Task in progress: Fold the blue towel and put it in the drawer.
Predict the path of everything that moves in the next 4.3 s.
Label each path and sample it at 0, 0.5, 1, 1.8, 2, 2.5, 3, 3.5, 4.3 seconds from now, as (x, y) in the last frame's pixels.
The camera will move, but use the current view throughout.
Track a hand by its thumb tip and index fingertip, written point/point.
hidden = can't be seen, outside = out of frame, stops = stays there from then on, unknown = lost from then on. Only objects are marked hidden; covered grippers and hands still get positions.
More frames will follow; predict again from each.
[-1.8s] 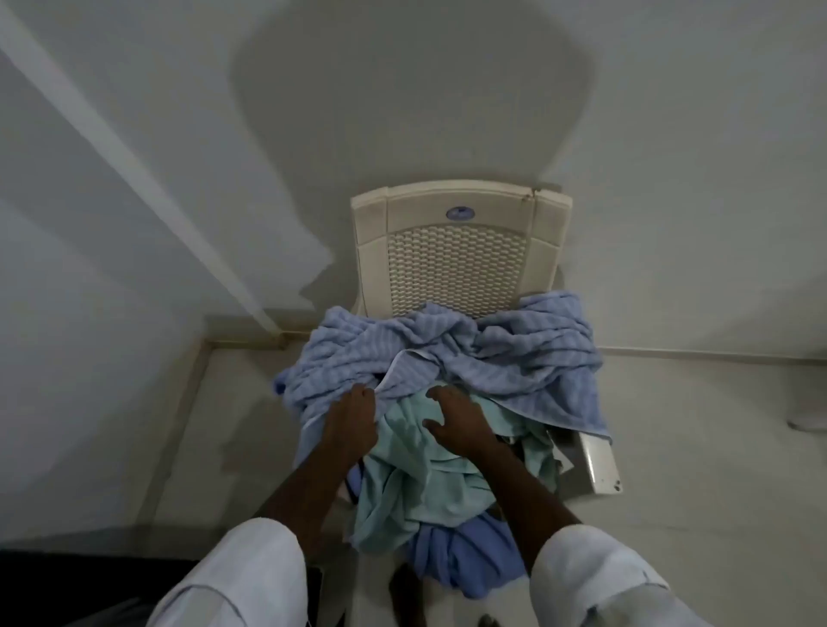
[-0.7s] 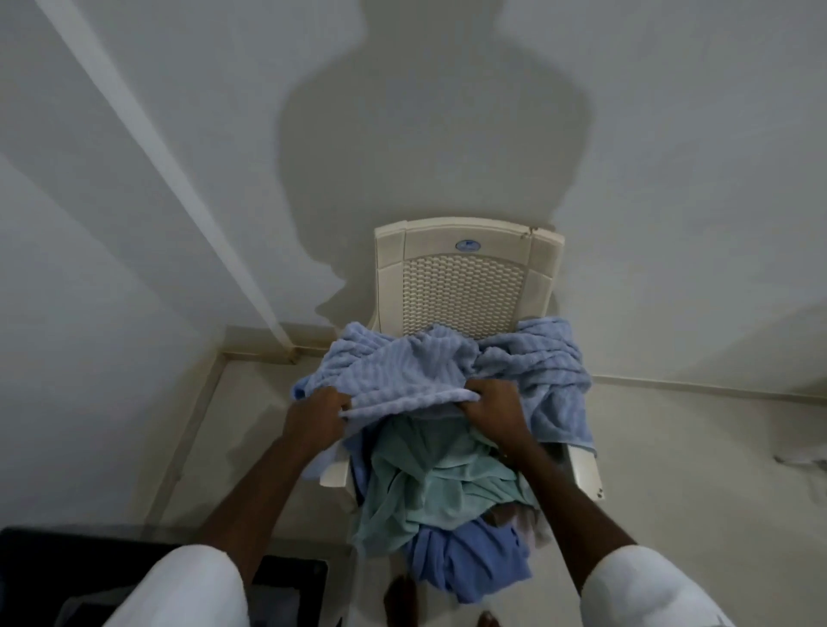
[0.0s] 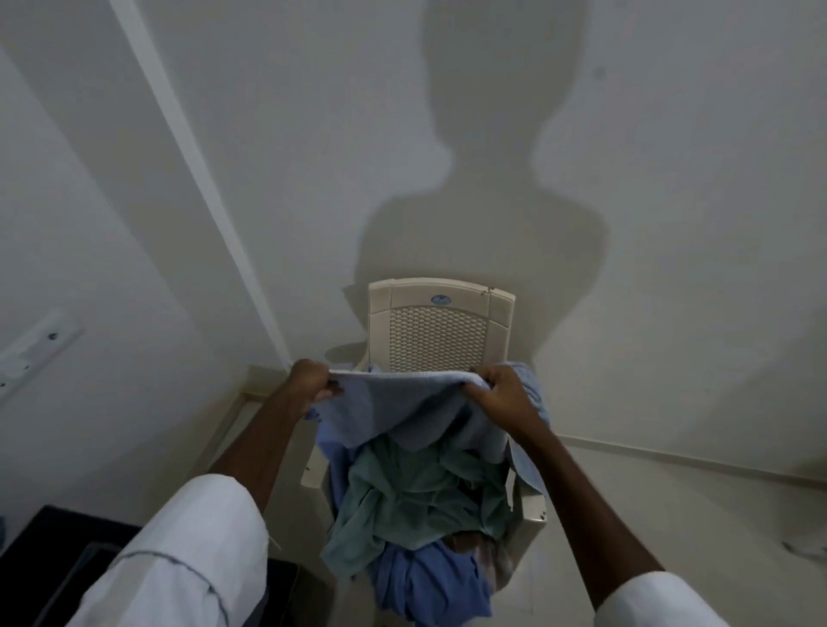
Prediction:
light blue striped towel: (420, 407) (432, 431) (435, 433) (402, 417) (405, 407) (410, 392) (414, 432) (410, 434) (416, 447)
left hand: (328, 378)/(336, 378) (314, 349)/(313, 325) (304, 326)/(300, 307) (409, 366)/(422, 342) (392, 346)/(404, 344) (326, 268)/(344, 266) (338, 325)/(346, 311) (412, 357)/(411, 349) (412, 353)/(397, 343)
right hand: (468, 382)/(471, 398) (463, 485)/(460, 477) (496, 485)/(497, 508) (406, 337)/(402, 347) (405, 348)/(411, 349) (485, 424)/(491, 409) (488, 358)/(480, 362) (426, 349)/(416, 326) (422, 340)/(409, 322)

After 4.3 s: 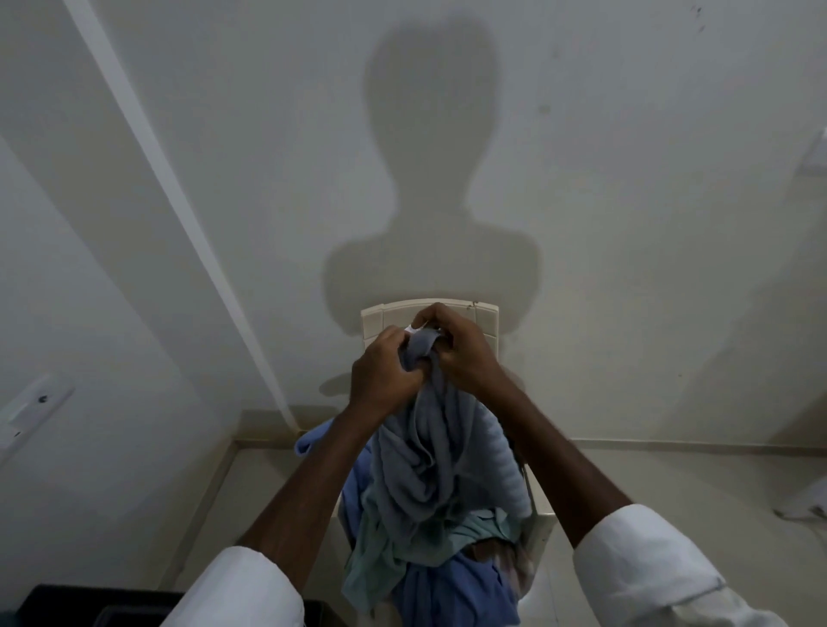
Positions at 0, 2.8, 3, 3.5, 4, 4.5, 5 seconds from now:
light blue striped towel: (437, 446) (442, 524) (450, 516) (452, 458) (438, 465) (442, 429) (446, 382)
left hand: (424, 358)/(409, 350) (265, 355)/(269, 344) (342, 341)/(347, 327) (430, 337)/(434, 326) (435, 348)/(421, 326) (389, 384)/(384, 390) (298, 498)/(284, 501)
right hand: (432, 345)/(418, 330) (614, 330)/(596, 342) (560, 326)/(555, 341) (450, 334)/(456, 335) (432, 338)/(439, 346) (441, 284)/(458, 296) (518, 175)/(536, 193)

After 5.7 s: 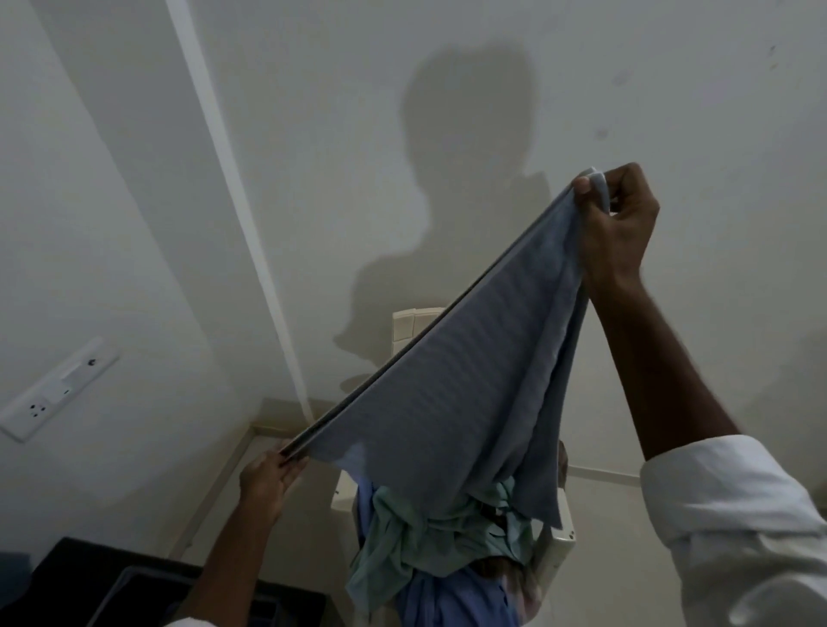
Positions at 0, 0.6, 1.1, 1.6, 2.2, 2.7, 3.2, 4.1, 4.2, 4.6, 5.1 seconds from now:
light blue striped towel: (478, 381) (492, 378) (494, 430) (458, 438) (459, 448) (485, 427) (503, 432) (473, 366) (469, 352) (466, 368) (460, 395)
left hand: (288, 458)/(298, 452) (297, 418)/(295, 417) (281, 378)/(285, 385) (444, 320)/(440, 284) (456, 330)/(448, 312) (418, 433)/(417, 434) (448, 421)/(461, 382) (369, 239)/(365, 225) (357, 219)/(354, 192) (348, 237)/(345, 237) (352, 219)/(357, 230)
right hand: (581, 177)/(597, 195) (623, 164)/(630, 179) (618, 237)/(616, 244) (465, 309)/(472, 315) (456, 314)/(467, 331) (521, 266)/(524, 285) (568, 270)/(565, 284) (617, 202)/(603, 225) (622, 192)/(604, 211) (612, 228)/(626, 244) (605, 223)/(603, 240)

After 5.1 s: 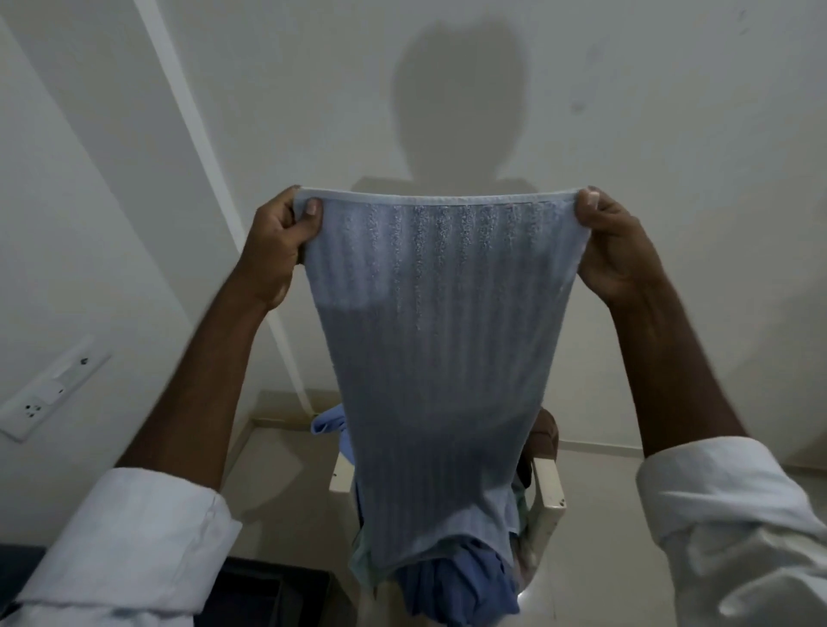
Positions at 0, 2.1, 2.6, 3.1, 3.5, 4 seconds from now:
light blue striped towel: (439, 368) (456, 304) (451, 332) (446, 364) (412, 369) (406, 412)
left hand: (325, 201)/(331, 212) (322, 457)/(312, 455) unknown
right hand: (572, 195)/(570, 212) (496, 68)/(532, 113) unknown

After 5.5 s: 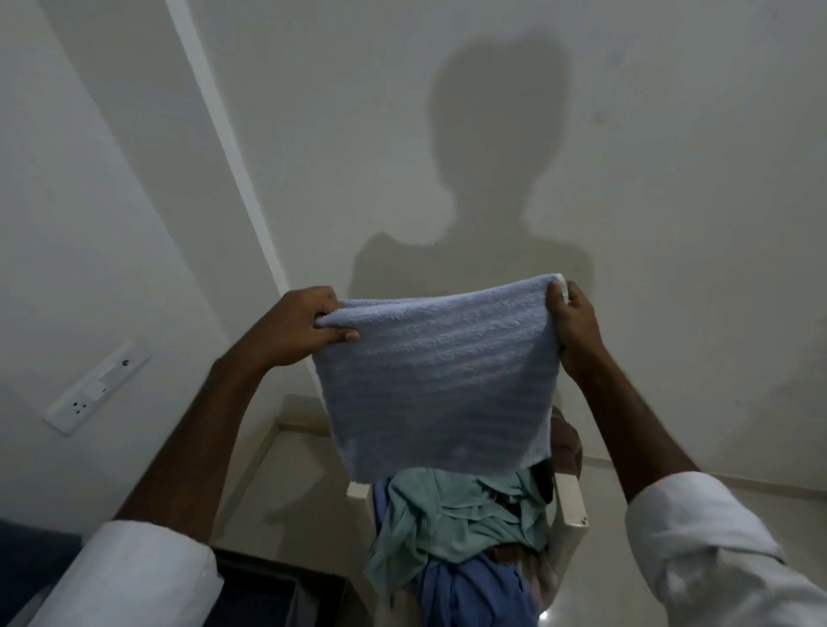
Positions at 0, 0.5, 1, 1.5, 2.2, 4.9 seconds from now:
light blue striped towel: (443, 381) (445, 369) (441, 410) (450, 421) (448, 436) outside
left hand: (360, 336)/(339, 331) (331, 368)/(324, 359) (353, 343)/(365, 387) (396, 383)/(384, 365) (443, 405)/(442, 360) outside
right hand: (551, 281)/(539, 299) (504, 268)/(509, 290) (445, 322)/(451, 328) (472, 348)/(469, 346) (444, 352)/(434, 350) outside

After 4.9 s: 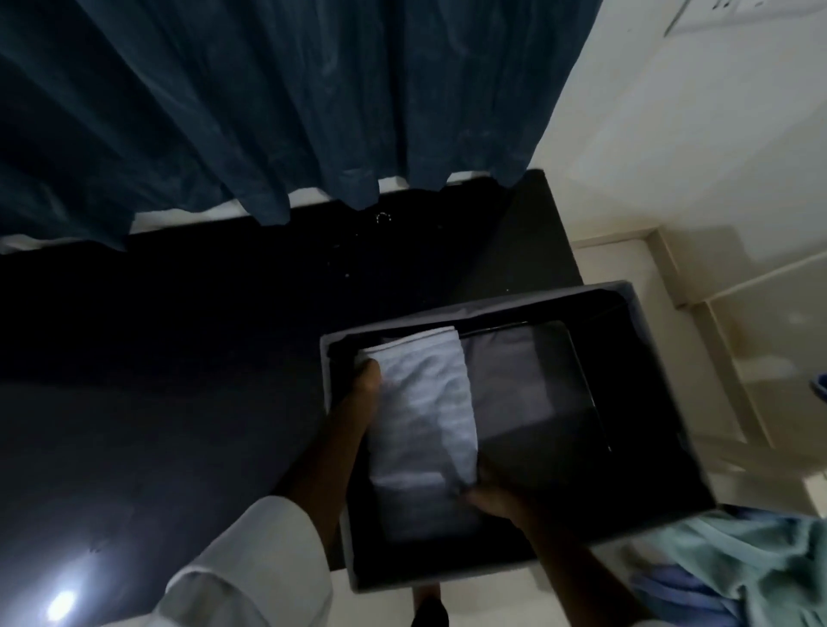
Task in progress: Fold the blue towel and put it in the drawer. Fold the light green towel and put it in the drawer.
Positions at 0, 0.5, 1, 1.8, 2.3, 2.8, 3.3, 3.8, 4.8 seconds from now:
light blue striped towel: (423, 433) (426, 432) (424, 424) (429, 394) (429, 394) (429, 394) (429, 394) (429, 394) hidden
light green towel: (762, 558) (762, 558) (762, 558) (762, 558) (762, 558) (762, 558) outside outside hidden
left hand: (378, 363)/(369, 363) (425, 402)/(424, 366) (418, 433)/(418, 383) (732, 517)/(742, 449) outside outside outside outside unknown
right hand: (456, 501)/(459, 461) (468, 488)/(484, 461) (473, 461)/(502, 430) (816, 554)/outside outside outside outside outside unknown

